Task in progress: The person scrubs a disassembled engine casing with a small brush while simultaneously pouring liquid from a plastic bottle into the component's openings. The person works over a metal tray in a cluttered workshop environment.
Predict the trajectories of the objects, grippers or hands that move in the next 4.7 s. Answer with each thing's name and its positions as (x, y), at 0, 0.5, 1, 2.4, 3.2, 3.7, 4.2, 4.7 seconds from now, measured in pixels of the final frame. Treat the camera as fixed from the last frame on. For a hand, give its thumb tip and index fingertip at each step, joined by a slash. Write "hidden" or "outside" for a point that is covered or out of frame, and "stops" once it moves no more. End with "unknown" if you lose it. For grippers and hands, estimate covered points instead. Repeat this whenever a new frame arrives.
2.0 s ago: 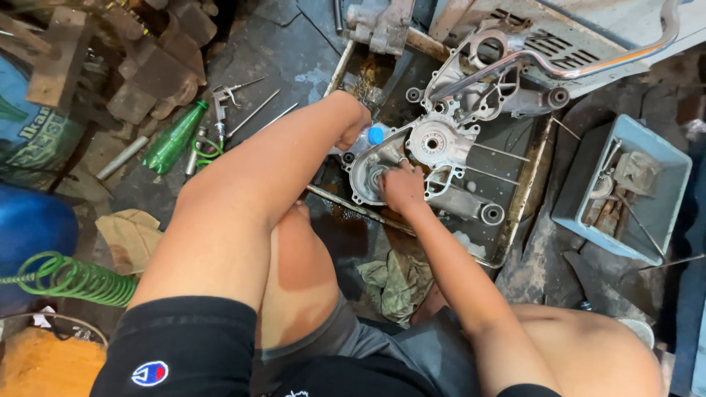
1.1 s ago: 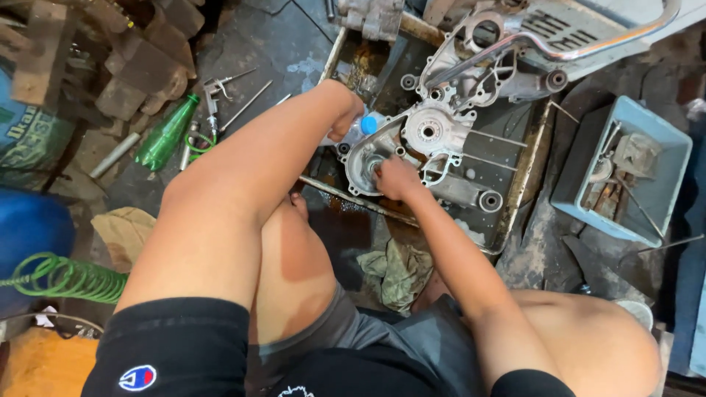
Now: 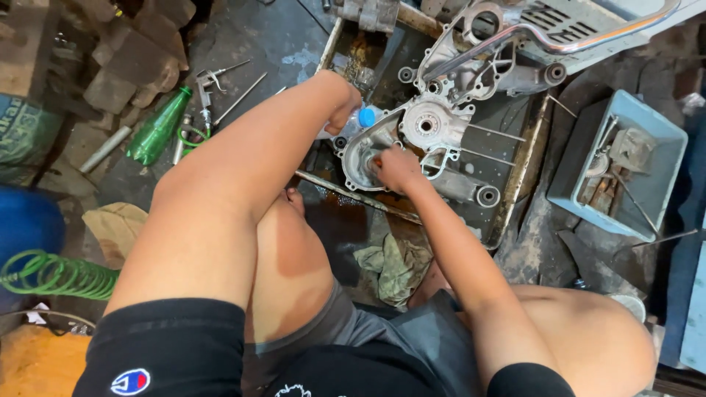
right hand: (378, 166)/(385, 176) (373, 159)/(377, 157) (373, 166)/(384, 174) (372, 164)/(376, 168) (374, 163)/(381, 166) (366, 159)/(371, 161) (368, 166)/(376, 171) (366, 157)/(367, 164)

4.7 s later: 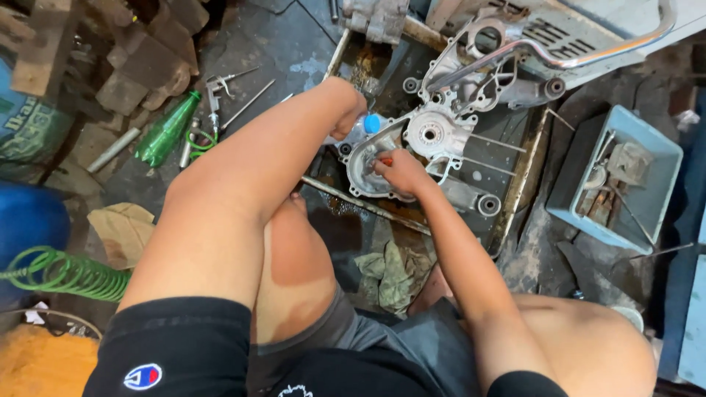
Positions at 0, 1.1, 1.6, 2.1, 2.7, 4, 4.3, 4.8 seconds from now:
small orange-handled brush: (384, 161) (392, 158) (394, 164) (391, 140) (373, 153) (392, 128) (393, 133) (385, 142)
left hand: (332, 136)/(356, 118) (334, 132)/(349, 120) (335, 132)/(350, 120) (340, 126)/(345, 121) (331, 125)/(334, 121) stops
right hand: (371, 164)/(371, 170) (388, 164)/(392, 160) (387, 160)/(385, 156) (383, 138)/(386, 142) (373, 158)/(385, 160) (382, 132)/(389, 132) (383, 136)/(395, 140) (377, 143)/(382, 147)

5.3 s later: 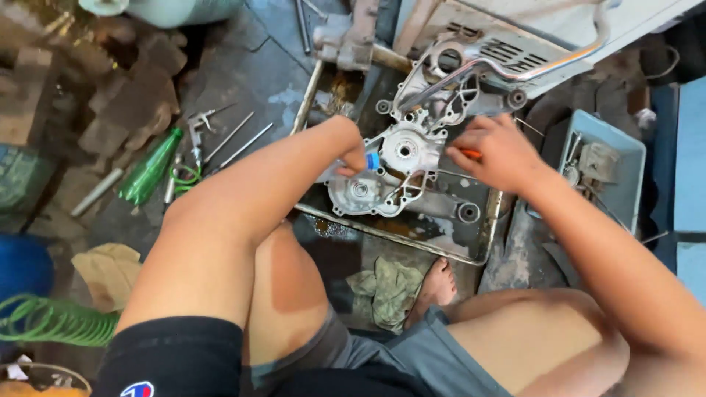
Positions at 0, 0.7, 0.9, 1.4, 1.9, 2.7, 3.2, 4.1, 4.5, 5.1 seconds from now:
clear plastic bottle with blue cap: (334, 170) (355, 103) (350, 104) (399, 133) (318, 157) (325, 154) stops
small orange-handled brush: (466, 152) (509, 151) (503, 152) (477, 141) (431, 139) (422, 138) (423, 133) (429, 137) (424, 136) (424, 134)
left hand: (335, 168)/(332, 169) (395, 114)/(395, 116) (390, 117)/(391, 118) (389, 145)/(396, 121) (325, 161)/(339, 138) (329, 157)/(349, 137) stops
right hand: (450, 152)/(455, 153) (503, 151)/(500, 152) (498, 151)/(497, 154) (465, 141)/(463, 140) (422, 137)/(423, 139) (414, 138)/(421, 143) (414, 131)/(416, 136) (419, 137)/(427, 143) (414, 138)/(415, 140) (412, 135)/(419, 141)

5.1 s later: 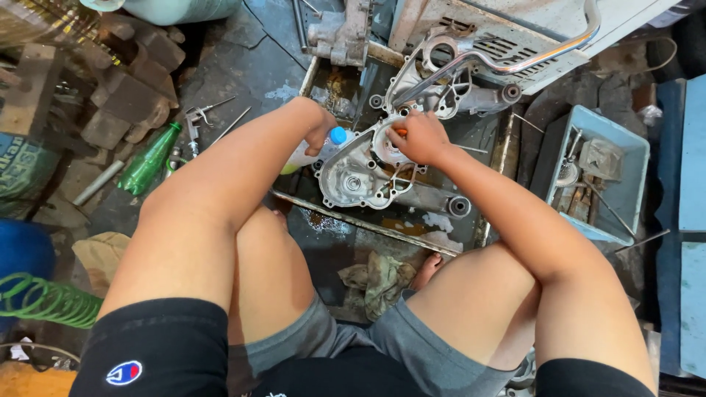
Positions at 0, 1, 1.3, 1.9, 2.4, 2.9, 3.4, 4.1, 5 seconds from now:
small orange-handled brush: (398, 131) (415, 124) (424, 126) (441, 142) (442, 146) (443, 146) (447, 137) (428, 128) (412, 166)
right hand: (386, 133)/(394, 139) (405, 126)/(410, 130) (415, 128)/(422, 135) (429, 142)/(432, 146) (435, 145)/(438, 146) (435, 147)/(437, 149) (436, 143)/(438, 153) (415, 132)/(420, 142) (399, 175)/(404, 173)

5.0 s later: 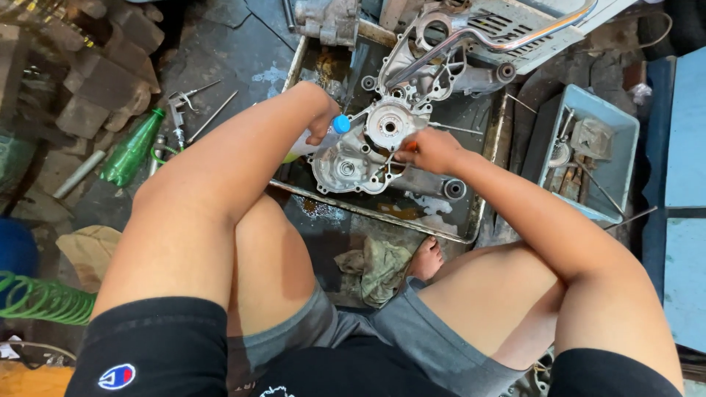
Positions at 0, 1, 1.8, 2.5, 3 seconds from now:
small orange-handled brush: (407, 148) (399, 166) (418, 126) (406, 142) (423, 120)
right hand: (395, 157)/(399, 155) (392, 173)/(399, 171) (402, 129)/(408, 141) (397, 145)/(401, 147) (413, 124)/(417, 133)

